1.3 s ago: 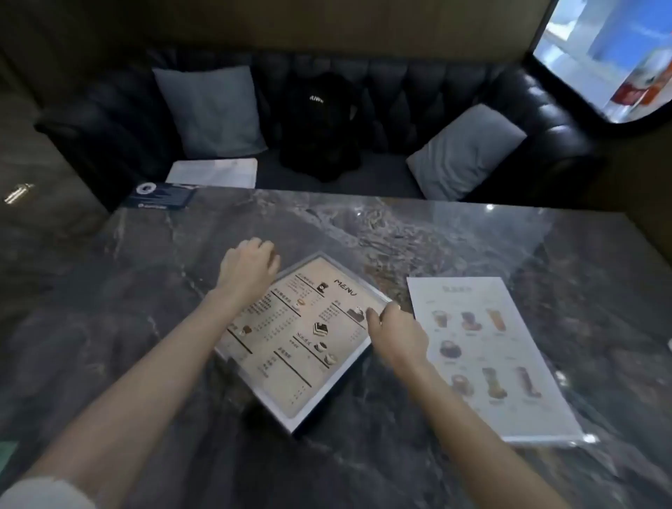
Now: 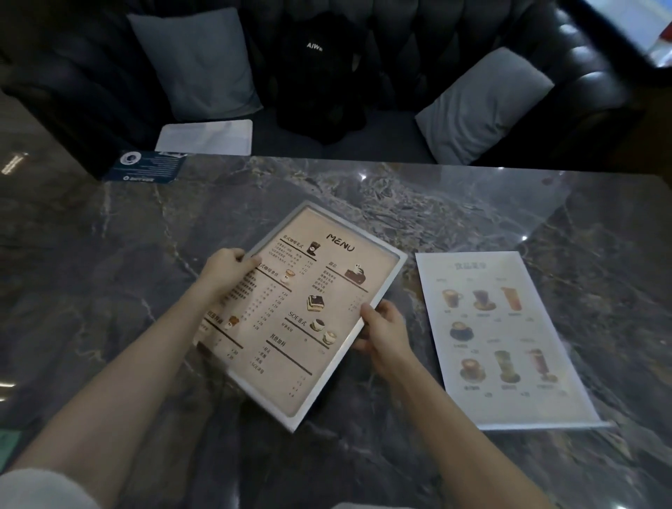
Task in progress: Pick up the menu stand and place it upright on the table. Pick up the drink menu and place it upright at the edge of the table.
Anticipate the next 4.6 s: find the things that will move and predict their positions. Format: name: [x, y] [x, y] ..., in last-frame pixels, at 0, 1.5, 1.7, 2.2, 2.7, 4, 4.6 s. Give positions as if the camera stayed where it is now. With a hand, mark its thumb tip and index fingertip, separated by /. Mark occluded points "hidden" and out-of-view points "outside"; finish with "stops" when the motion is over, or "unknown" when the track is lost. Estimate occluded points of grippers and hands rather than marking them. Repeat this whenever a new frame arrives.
brown framed menu stand: [297, 307] [305, 261] [303, 263] stops
white drink menu: [496, 334] [496, 334] [496, 334] [496, 334] [496, 334] [492, 334] [583, 287]
left hand: [261, 256]/[253, 271] [246, 243]/[255, 246] [243, 245]/[253, 247] [246, 250]/[246, 248] [358, 312]/[346, 321] [457, 367]/[441, 360] [526, 309]/[514, 292]
right hand: [361, 304]/[359, 302] [361, 291]/[360, 278] [358, 294]/[355, 287] [355, 300]/[353, 287] [441, 294]/[448, 294] [568, 393]/[568, 374] [654, 382]/[645, 357]

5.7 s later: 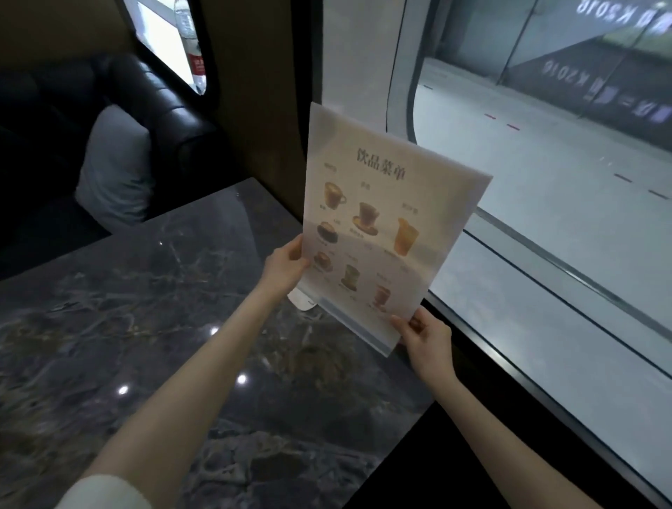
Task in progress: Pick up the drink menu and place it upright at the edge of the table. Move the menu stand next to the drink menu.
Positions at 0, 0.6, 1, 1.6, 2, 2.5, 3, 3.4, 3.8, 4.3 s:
white drink menu: [368, 233] [383, 249] [372, 251] [375, 254] [384, 255] stops
left hand: [311, 255]/[314, 229] [337, 260]/[336, 239] [332, 263]/[330, 241] [334, 302]/[328, 296] [267, 332]/[264, 330] outside outside outside outside outside
right hand: [391, 316]/[389, 304] [401, 323]/[399, 327] [396, 324]/[394, 327] [394, 348]/[402, 359] [308, 337]/[316, 343] outside outside outside outside outside

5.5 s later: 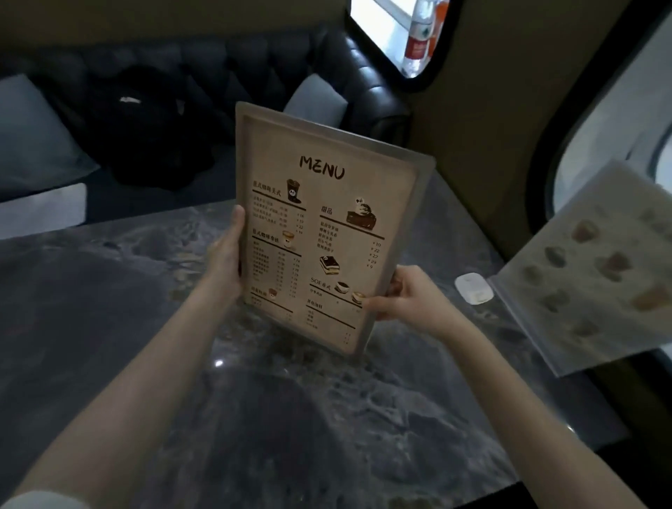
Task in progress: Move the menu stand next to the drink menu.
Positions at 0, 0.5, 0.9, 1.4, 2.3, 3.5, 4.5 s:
brown framed menu stand: [317, 233] [458, 199] [491, 179] [499, 175] [489, 179] [486, 186] [503, 176]
left hand: [245, 203]/[270, 221] [397, 169]/[404, 184] [444, 144]/[448, 161] [463, 140]/[468, 154] [460, 149]/[461, 161] [464, 210]/[467, 216] [452, 227]/[466, 233]
right hand: [359, 303]/[356, 280] [487, 263]/[482, 249] [499, 242]/[503, 231] [498, 233]/[498, 226] [488, 231]/[488, 223] [567, 142]/[550, 139] [562, 144]/[572, 151]

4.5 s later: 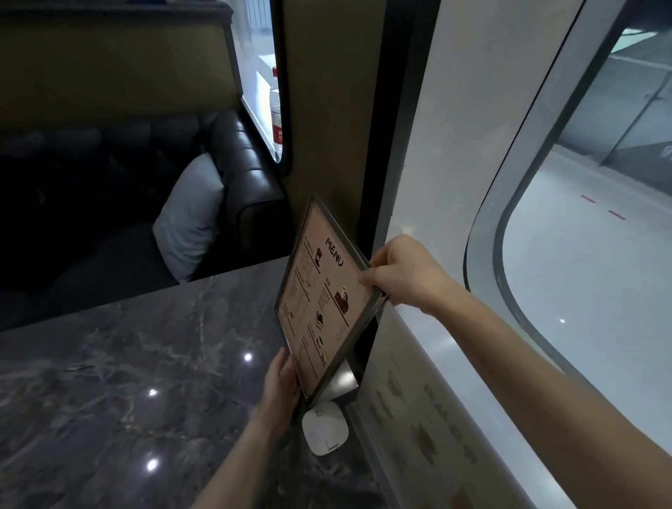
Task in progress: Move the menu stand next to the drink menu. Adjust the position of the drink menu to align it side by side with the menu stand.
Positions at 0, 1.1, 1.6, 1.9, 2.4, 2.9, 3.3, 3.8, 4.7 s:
brown framed menu stand: [320, 296] [333, 293] [335, 296] [338, 305] [334, 322] stops
white drink menu: [425, 432] [425, 432] [425, 432] [425, 432] [428, 450] [430, 455] [415, 442] [412, 428] [416, 428]
left hand: [290, 350]/[315, 350] [311, 345]/[332, 346] [318, 355]/[337, 359] [322, 385]/[334, 401] [393, 487]/[376, 434] [390, 508]/[376, 452] [363, 497]/[349, 443] [361, 496]/[346, 443] [358, 489]/[344, 441]
right hand: [357, 270]/[364, 282] [371, 268]/[376, 277] [370, 267]/[372, 276] [385, 289]/[391, 300] [406, 363]/[423, 375] [431, 370]/[473, 413] [423, 355]/[458, 380] [432, 336]/[449, 338] [431, 339]/[439, 353]

